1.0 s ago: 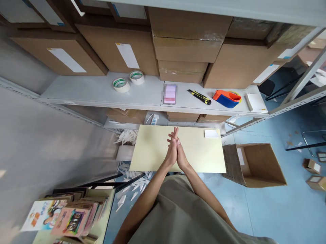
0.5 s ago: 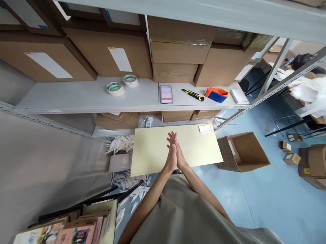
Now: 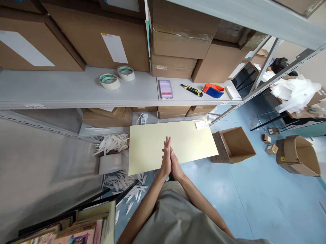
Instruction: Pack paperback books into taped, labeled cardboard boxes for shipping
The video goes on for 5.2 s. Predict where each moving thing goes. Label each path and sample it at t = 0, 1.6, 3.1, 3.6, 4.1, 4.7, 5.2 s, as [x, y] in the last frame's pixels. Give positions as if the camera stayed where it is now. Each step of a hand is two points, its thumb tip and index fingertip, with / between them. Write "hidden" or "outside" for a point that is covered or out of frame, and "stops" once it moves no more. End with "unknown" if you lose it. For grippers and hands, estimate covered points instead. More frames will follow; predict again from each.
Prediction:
small pink paperback book: [76, 239] [76, 239] [88, 227] [106, 209] [153, 162] [169, 139] [167, 143]
left hand: [172, 146]/[168, 136] [178, 137]/[172, 129] outside outside/[106, 219] [148, 173]/[152, 167] [174, 144]/[172, 147] [166, 146]/[166, 147]
right hand: [171, 150]/[166, 141] [176, 136]/[168, 131] [89, 227]/[91, 219] [97, 227]/[113, 206] [162, 165]/[162, 161] [175, 141]/[169, 137] [178, 139]/[172, 140]

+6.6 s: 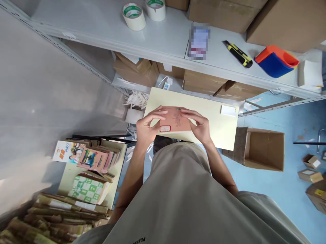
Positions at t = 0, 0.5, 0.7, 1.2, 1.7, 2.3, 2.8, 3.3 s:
small pink paperback book: [174, 119] [173, 115] [173, 109] [173, 108] [181, 107] [151, 115] [160, 110] [156, 102]
left hand: [167, 119]/[163, 120] [165, 117]/[164, 112] [164, 108]/[163, 118] [166, 109]/[167, 106] [182, 117]/[186, 114] [153, 109]/[157, 107] [153, 114]/[153, 110] [145, 111]/[144, 109]
right hand: [185, 119]/[180, 117] [184, 119]/[181, 114] [183, 108]/[184, 118] [179, 109]/[180, 111] [172, 112]/[169, 118] [154, 125]/[149, 125] [165, 111]/[164, 111] [156, 104]/[156, 103]

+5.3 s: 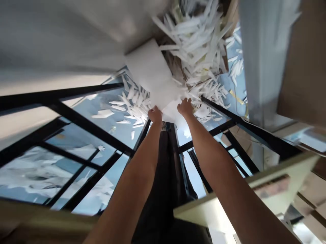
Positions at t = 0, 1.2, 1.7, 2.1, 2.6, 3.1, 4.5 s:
small pink paperback book: [273, 188] [273, 188] [273, 188] [273, 188] [273, 188] [273, 188] [256, 175]
long white foam sheet: [167, 102] hidden outside outside outside [244, 220] [241, 210]

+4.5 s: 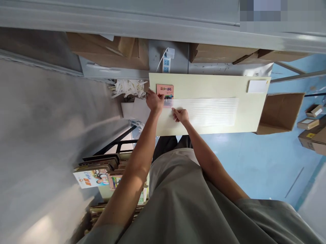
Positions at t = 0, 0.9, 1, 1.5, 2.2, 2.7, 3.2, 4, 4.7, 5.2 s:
small pink paperback book: [165, 95] [216, 114] [215, 113] [207, 112] [211, 111] [213, 112] [214, 111] [210, 113] [202, 112] [207, 113]
long white foam sheet: [196, 112] [193, 113] [193, 113] [194, 113] [181, 113] [181, 111] [182, 111] [180, 113] [175, 115] [177, 117]
left hand: [163, 95]/[157, 92] [210, 113]/[207, 114] [209, 113]/[207, 113] [202, 111]/[201, 111] [207, 111]/[206, 114] [211, 111]/[210, 113] [219, 118]/[216, 116] [212, 120]/[211, 121] [201, 119]/[202, 123] [204, 115]/[205, 106]
right hand: [171, 107]/[173, 116] [219, 115]/[218, 117] [218, 115]/[217, 117] [232, 116]/[230, 116] [215, 113]/[213, 112] [218, 108]/[220, 107] [219, 108]/[220, 109] [211, 110]/[212, 104] [207, 104]/[202, 99] [219, 113]/[213, 108]

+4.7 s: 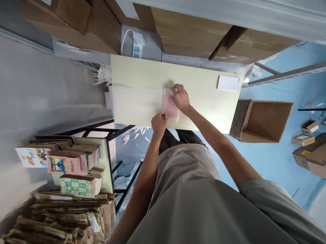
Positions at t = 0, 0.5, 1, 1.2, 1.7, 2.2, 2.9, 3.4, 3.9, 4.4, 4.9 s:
long white foam sheet: [142, 106] [139, 107] [134, 106] stops
yellow and black utility knife: hidden outside outside outside [186, 107] [166, 100] [165, 96] [163, 105] [161, 130] [191, 107] outside
left hand: [167, 113]/[167, 117] [165, 107]/[168, 98] outside [191, 40]/[189, 22] [163, 113]/[165, 102] [158, 104]/[161, 93] [158, 103]/[162, 93] [161, 103]/[163, 93] [160, 103]/[163, 94] [169, 111]/[173, 92] [240, 26]/outside
right hand: [174, 97]/[169, 91] [179, 106]/[173, 100] outside outside [186, 111]/[187, 105] [165, 105]/[167, 96] [164, 103]/[166, 93] [163, 112]/[164, 102] [163, 134]/[161, 131] [190, 116]/[195, 108] outside

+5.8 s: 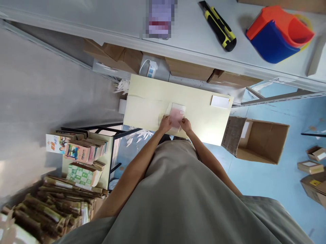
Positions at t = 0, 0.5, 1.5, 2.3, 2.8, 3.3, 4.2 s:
small pink paperback book: [177, 117] [184, 112] [153, 113] [128, 102] [125, 91] [118, 88] [55, 165]
small white foam wrap: [177, 117] [183, 111] [154, 110] [128, 100] [126, 91] [118, 88] [55, 165]
left hand: [172, 123]/[172, 117] [170, 108]/[174, 108] [160, 120]/[159, 108] [141, 112]/[140, 105] [129, 96]/[133, 94] [128, 97]/[130, 91] [47, 224]/[58, 208]
right hand: [179, 121]/[179, 120] [186, 115]/[187, 112] [164, 107]/[167, 116] [134, 104]/[138, 111] [139, 97]/[142, 96] [131, 94]/[137, 93] [65, 202]/[80, 187]

